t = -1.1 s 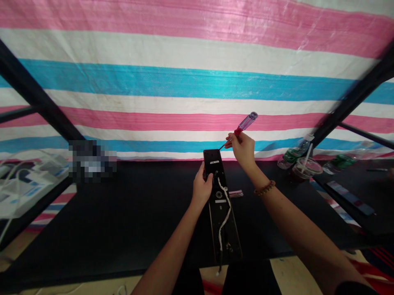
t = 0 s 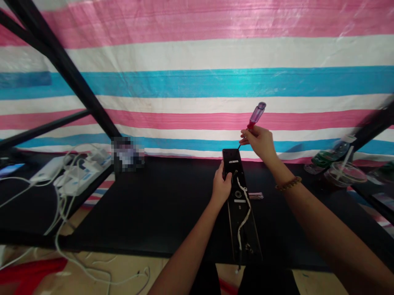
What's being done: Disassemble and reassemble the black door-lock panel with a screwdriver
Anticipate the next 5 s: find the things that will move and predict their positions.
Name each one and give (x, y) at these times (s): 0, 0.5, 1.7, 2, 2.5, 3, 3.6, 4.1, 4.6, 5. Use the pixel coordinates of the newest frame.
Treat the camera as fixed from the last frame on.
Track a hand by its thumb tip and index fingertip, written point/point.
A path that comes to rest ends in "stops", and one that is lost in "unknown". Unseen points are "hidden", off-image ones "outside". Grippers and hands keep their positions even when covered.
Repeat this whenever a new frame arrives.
screwdriver with purple and red handle: (251, 125) (247, 124) (252, 129) (255, 130) (251, 130) (301, 156) (305, 242) (300, 237) (308, 248) (308, 244)
left hand: (229, 173)/(224, 160) (227, 173)/(222, 160) (228, 174)/(222, 160) (228, 173)/(222, 160) (229, 173)/(223, 160) (197, 188)/(200, 182) (200, 216)/(205, 210) (209, 216)/(212, 216) (229, 236)/(230, 236) (233, 239)/(236, 239)
right hand: (241, 131)/(242, 134) (239, 132)/(241, 133) (239, 135)/(241, 134) (240, 135)/(242, 138) (239, 135)/(242, 140) (279, 154)/(274, 157) (288, 236)/(283, 236) (285, 235)/(282, 233) (287, 243)/(279, 240) (290, 241)/(282, 239)

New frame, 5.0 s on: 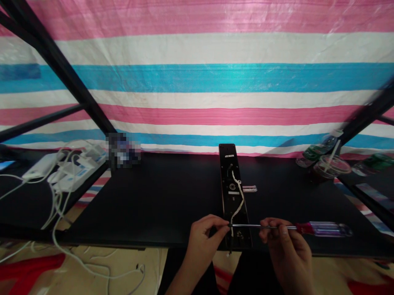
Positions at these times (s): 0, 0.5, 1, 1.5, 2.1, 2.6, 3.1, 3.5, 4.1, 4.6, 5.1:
screwdriver with purple and red handle: (295, 228) (298, 226) (304, 230) (300, 228) (320, 248) (298, 208) (250, 182) (238, 172) (237, 172) (234, 172) (242, 170)
left hand: (227, 227)/(230, 227) (230, 230)/(232, 230) (232, 232)/(234, 232) (232, 233)/(233, 231) (230, 244)/(228, 246) (220, 210)/(218, 193) (226, 204)/(223, 191) stops
right hand: (279, 226)/(272, 225) (282, 226)/(274, 226) (284, 228)/(277, 229) (282, 227)/(275, 229) (292, 248)/(279, 246) (273, 205)/(263, 206) (238, 181)/(231, 184) (225, 175)/(225, 173) (226, 175)/(223, 175) (224, 175)/(225, 176) (226, 174)/(226, 172)

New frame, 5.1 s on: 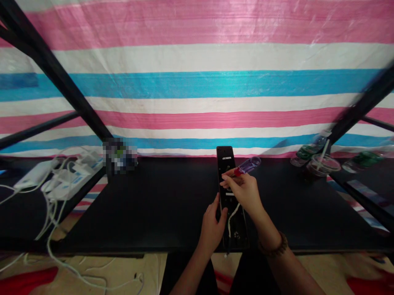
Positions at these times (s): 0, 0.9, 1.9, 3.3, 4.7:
screwdriver with purple and red handle: (238, 172) (237, 171) (267, 193) (254, 191) (252, 192)
left hand: (225, 208)/(220, 193) (225, 208)/(220, 193) (221, 194)/(224, 182) (223, 199)/(219, 182) (225, 200)/(218, 182)
right hand: (223, 176)/(224, 174) (227, 176)/(224, 174) (246, 184)/(248, 189) (252, 194)/(252, 193) (251, 195)/(252, 193)

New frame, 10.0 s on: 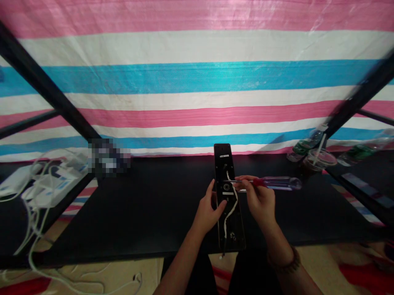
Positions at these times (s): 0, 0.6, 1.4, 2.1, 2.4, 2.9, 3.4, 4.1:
screwdriver with purple and red handle: (260, 183) (241, 176) (222, 174) (223, 168) (225, 168) (241, 170) (273, 162) (242, 123)
left hand: (225, 202)/(215, 180) (225, 201)/(215, 181) (225, 202)/(216, 180) (217, 185)/(219, 180) (217, 184)/(220, 180) (218, 184)/(220, 180) (206, 192)/(209, 192) (220, 210)/(216, 193)
right hand: (244, 181)/(238, 182) (231, 177)/(226, 179) (216, 178)/(214, 182) (219, 175)/(215, 173) (219, 174)/(216, 177) (228, 176)/(224, 176) (255, 162)/(252, 163) (234, 131)/(232, 134)

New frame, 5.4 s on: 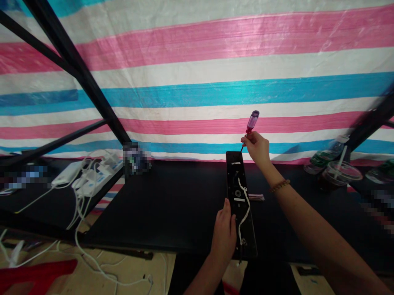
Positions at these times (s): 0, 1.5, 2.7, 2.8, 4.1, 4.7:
screwdriver with purple and red handle: (249, 131) (248, 129) (279, 142) (271, 159) hidden hidden
black door-lock back plate: (240, 202) (240, 202) (240, 202) (240, 202) (241, 202) (253, 203)
left hand: (232, 216)/(228, 198) (232, 216)/(228, 198) (227, 200)/(225, 189) (231, 198)/(228, 187) (216, 198)/(218, 198) (236, 203)/(237, 191)
right hand: (242, 137)/(243, 138) (244, 136)/(241, 135) (266, 146)/(265, 148) (261, 163)/(260, 166) (233, 172)/(230, 171) (249, 187)/(241, 186)

